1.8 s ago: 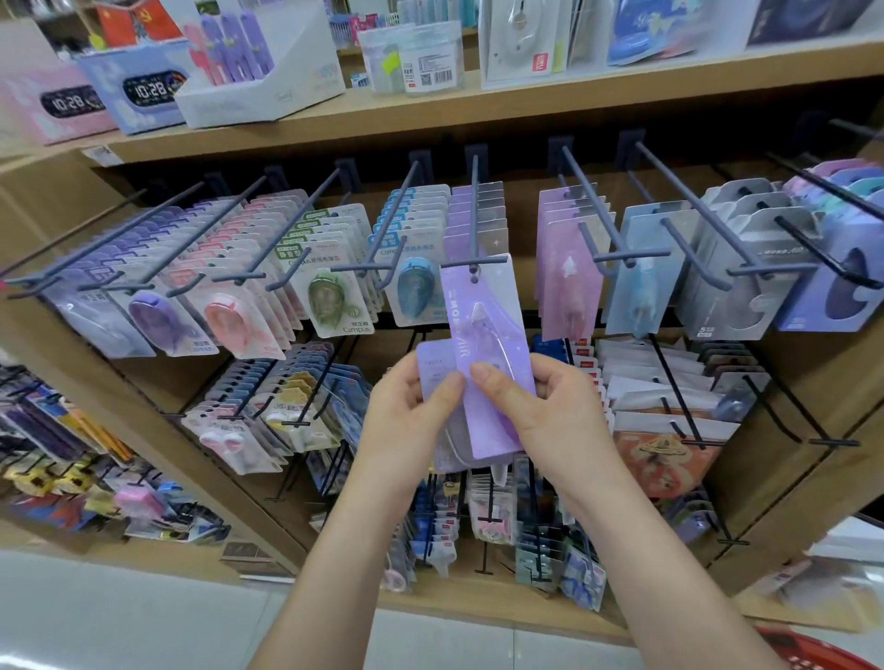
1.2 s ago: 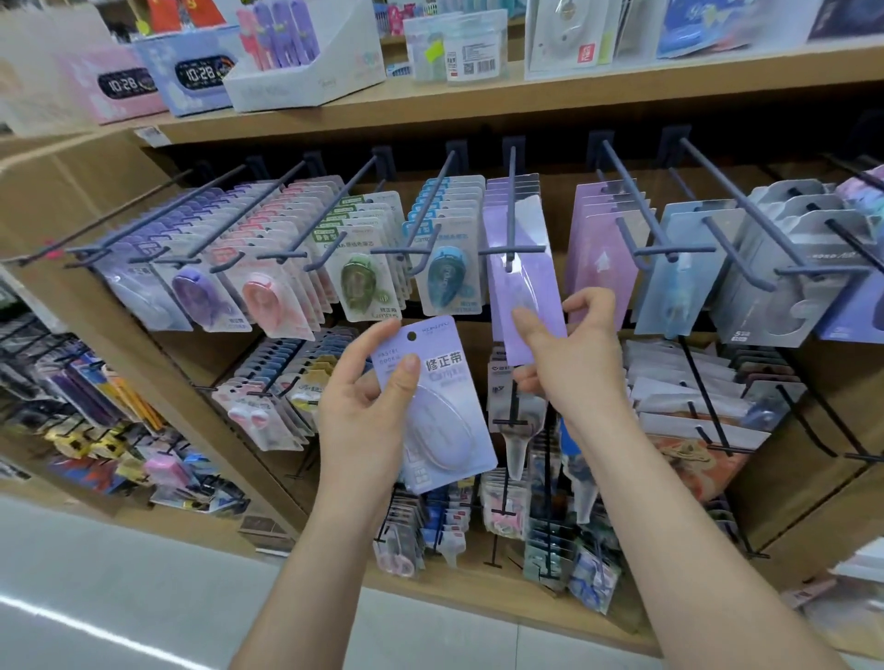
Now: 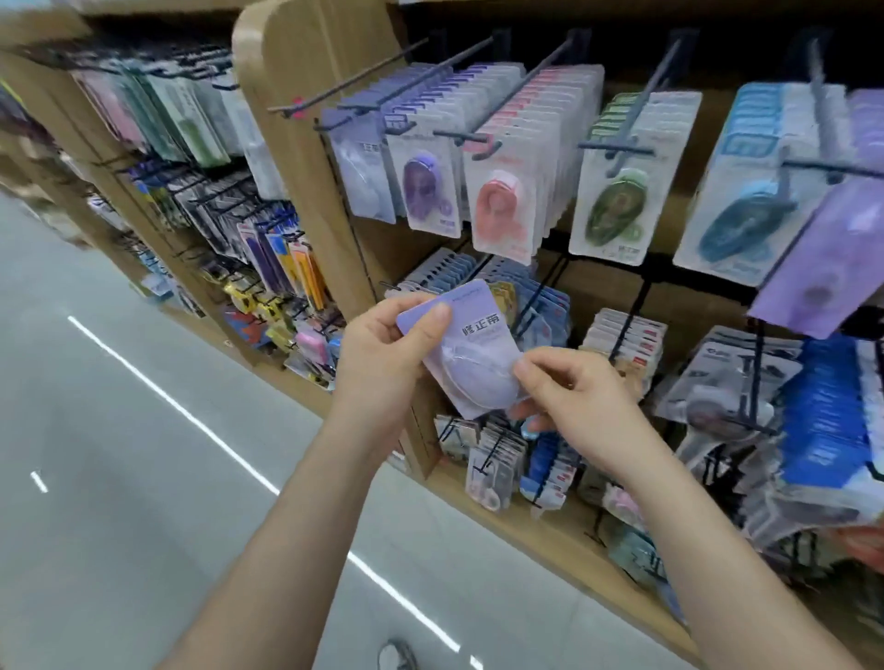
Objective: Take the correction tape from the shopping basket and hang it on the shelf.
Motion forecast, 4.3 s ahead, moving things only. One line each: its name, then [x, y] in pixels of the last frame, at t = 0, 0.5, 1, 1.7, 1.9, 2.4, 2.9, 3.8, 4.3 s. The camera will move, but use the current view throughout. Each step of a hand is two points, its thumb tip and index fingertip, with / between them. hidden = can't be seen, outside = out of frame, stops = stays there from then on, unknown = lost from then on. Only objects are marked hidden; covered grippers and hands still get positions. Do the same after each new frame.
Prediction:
lavender correction tape pack: [470, 348] [291, 228] [315, 179] [356, 164] [356, 153] [350, 164] hidden hidden hidden
left hand: [450, 308]/[450, 308] [295, 171]/[291, 175] [320, 127]/[313, 122] [359, 192]/[335, 138] [359, 192]/[340, 132] [343, 306]/[357, 298] [560, 592]/[578, 603] outside outside
right hand: [513, 363]/[498, 369] [337, 285]/[311, 292] [351, 237]/[332, 235] [383, 239]/[377, 215] [393, 260]/[385, 235] [452, 360]/[432, 341] outside outside outside

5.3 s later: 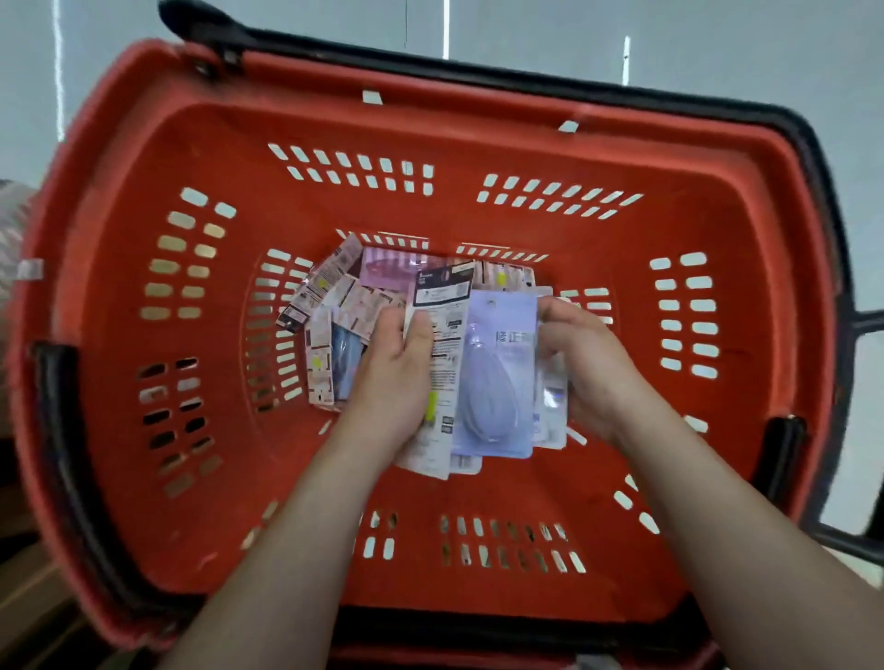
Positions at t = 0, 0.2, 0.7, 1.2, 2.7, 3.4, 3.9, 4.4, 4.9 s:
slim purple correction tape pack: [437, 370] [456, 363] [385, 377] hidden hidden hidden hidden hidden hidden
lavender correction tape pack: [495, 373] [506, 334] [574, 314] hidden hidden hidden hidden hidden hidden
green correction tape pack: [551, 401] [528, 427] [594, 488] hidden hidden hidden hidden hidden hidden
left hand: [419, 308]/[423, 297] [414, 308]/[398, 304] [444, 360]/[406, 309] unknown
right hand: [527, 349]/[498, 322] [486, 309]/[469, 318] [536, 321]/[597, 172] unknown

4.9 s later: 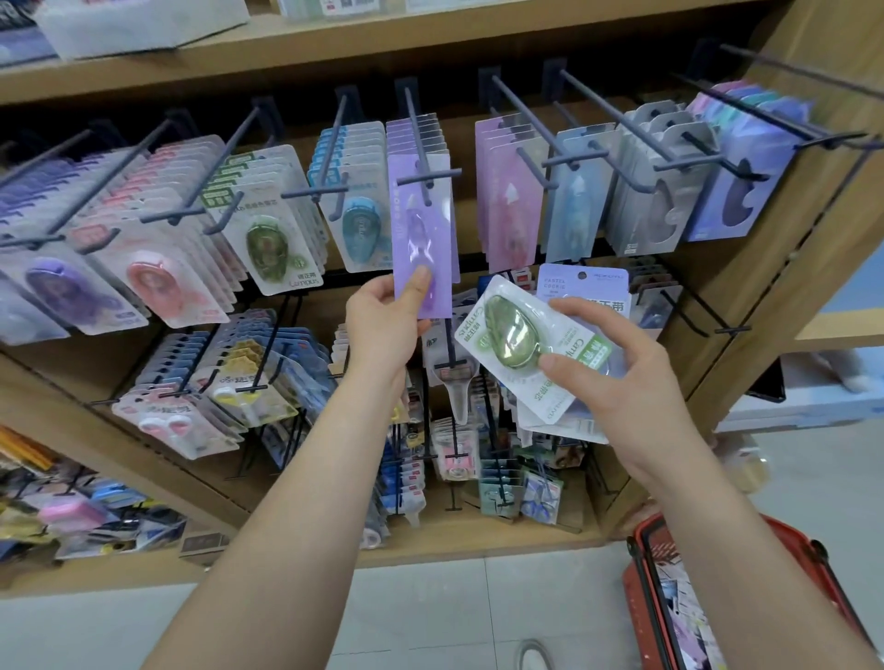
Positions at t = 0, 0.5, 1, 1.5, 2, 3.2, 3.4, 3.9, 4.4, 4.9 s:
green correction tape pack: [529, 345] [506, 357] [437, 330] [447, 348] [381, 402] [295, 294] [291, 294] [291, 280] [286, 248] [286, 248]
white and purple correction tape pack: hidden hidden hidden hidden hidden [254, 410] [243, 409] [268, 385] [305, 365] [262, 369]
lavender correction tape pack: [583, 318] [560, 340] [555, 360] [525, 356] [434, 357] [274, 400] [263, 397] [288, 374] [339, 352] [352, 362]
left hand: [423, 265]/[423, 275] [480, 343]/[478, 339] [425, 336]/[391, 309] [436, 375]/[394, 338] [366, 342]/[369, 346] [214, 238]/[208, 241] [209, 231]/[209, 235] [243, 315]/[208, 261] [249, 298]/[231, 260] [244, 356]/[224, 314]
right hand: [542, 356]/[554, 308] [552, 354]/[539, 304] [539, 365]/[529, 344] [505, 334]/[496, 330] [402, 385]/[391, 363] [258, 360]/[266, 390] [254, 360]/[251, 381] [281, 342]/[262, 339] [321, 342]/[378, 276] [345, 354]/[322, 347]

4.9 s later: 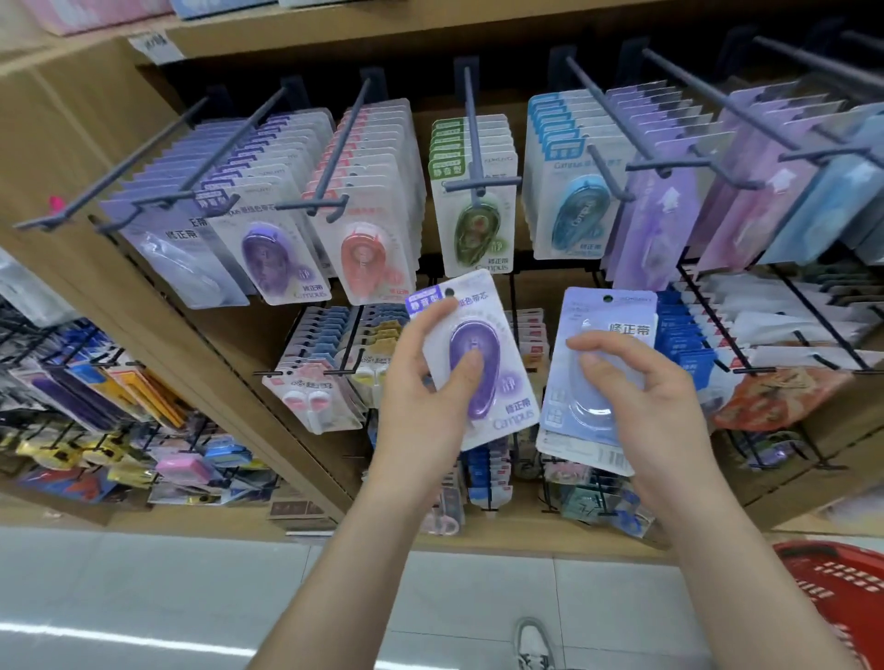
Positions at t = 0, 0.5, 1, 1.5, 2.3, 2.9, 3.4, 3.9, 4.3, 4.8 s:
white and purple correction tape pack: [474, 361] [492, 369] [393, 362] [252, 283] [259, 281] [260, 255] stops
lavender correction tape pack: [598, 366] [568, 386] [473, 385] [348, 373] [321, 384] [343, 370] [247, 409] [197, 405] [132, 424] [121, 323]
green correction tape pack: hidden hidden hidden hidden hidden [384, 391] [331, 383] [181, 349] [129, 366] [187, 355]
left hand: [476, 347]/[460, 299] [495, 308]/[476, 294] [358, 304]/[373, 302] [203, 215]/[213, 229] [270, 282]/[225, 241] [268, 295]/[244, 278] [207, 384]/[194, 382] [183, 341]/[204, 358] [80, 326]/[129, 351] [92, 291]/[66, 260]
right hand: [583, 355]/[565, 345] [519, 399]/[525, 418] [425, 402]/[425, 412] [302, 348]/[296, 380] [296, 336]/[277, 367] [327, 378]/[336, 269] [320, 398]/[290, 375] [213, 376]/[199, 310] [114, 357]/[190, 289] [194, 352]/[196, 259]

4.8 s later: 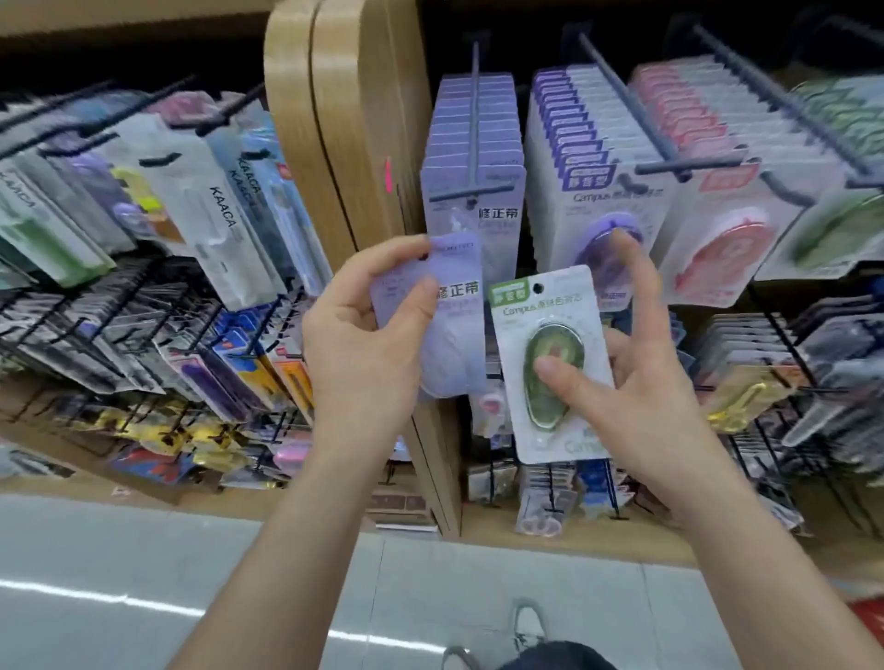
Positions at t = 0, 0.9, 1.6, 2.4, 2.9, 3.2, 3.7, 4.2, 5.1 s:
lavender correction tape pack: [435, 318] [476, 294] [475, 257] [474, 242] [474, 242] [474, 242] [474, 242] [474, 242] hidden
green correction tape pack: [552, 365] [529, 362] [534, 350] [555, 384] [701, 381] [865, 370] outside outside outside
left hand: [433, 280]/[427, 239] [467, 200]/[461, 186] [494, 289]/[449, 195] [500, 300]/[530, 315] [744, 319]/[739, 327] outside outside outside outside
right hand: [543, 360]/[599, 246] [510, 302]/[541, 371] [510, 329]/[497, 314] [565, 425]/[557, 369] [744, 416]/[685, 419] outside/[834, 396] outside outside outside

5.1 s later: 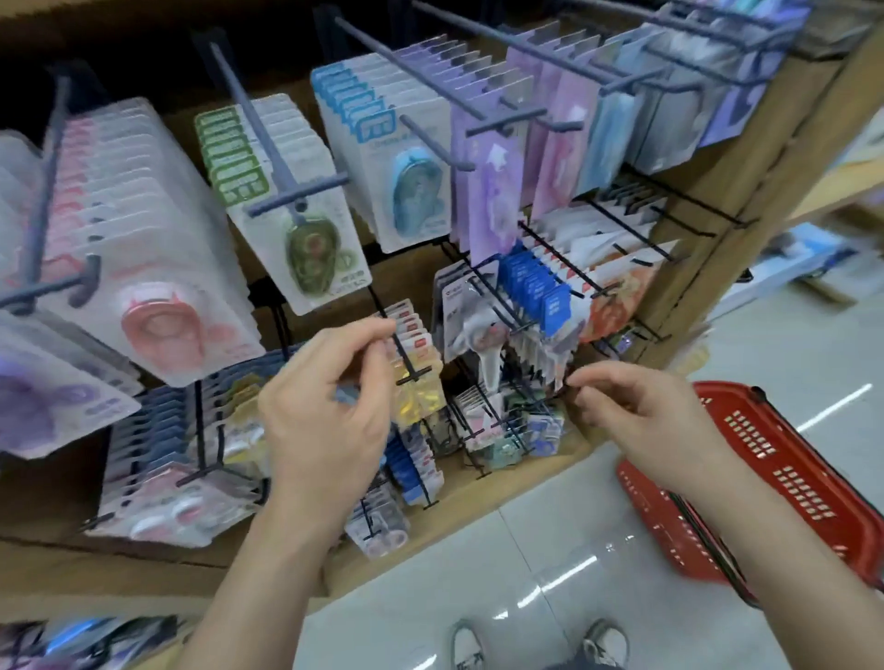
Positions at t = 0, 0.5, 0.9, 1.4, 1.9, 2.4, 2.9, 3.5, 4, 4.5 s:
slim pink correction tape pack: hidden hidden [678, 496] [678, 496] [678, 505] [670, 477] [689, 471] [775, 465] [830, 388] outside
white and blue correction tape pack: hidden hidden hidden hidden hidden hidden [691, 456] [765, 427] outside outside
bunch of purple and white correction tape packs: hidden hidden hidden [751, 486] [702, 501] [702, 502] [711, 518] [795, 485] outside outside
left hand: [371, 342]/[393, 324] [800, 442]/[805, 445] [823, 450]/[836, 453] [702, 465]/[706, 468] [671, 501]/[675, 494] [682, 475]/[675, 473] [698, 473]/[696, 471] [784, 462]/[786, 465] [849, 435]/[880, 429] outside
right hand: [578, 396]/[564, 392] outside/[882, 491] outside [763, 513]/[778, 502] [702, 517]/[725, 504] [712, 504]/[712, 505] [707, 508]/[722, 506] [798, 472]/[803, 470] outside outside

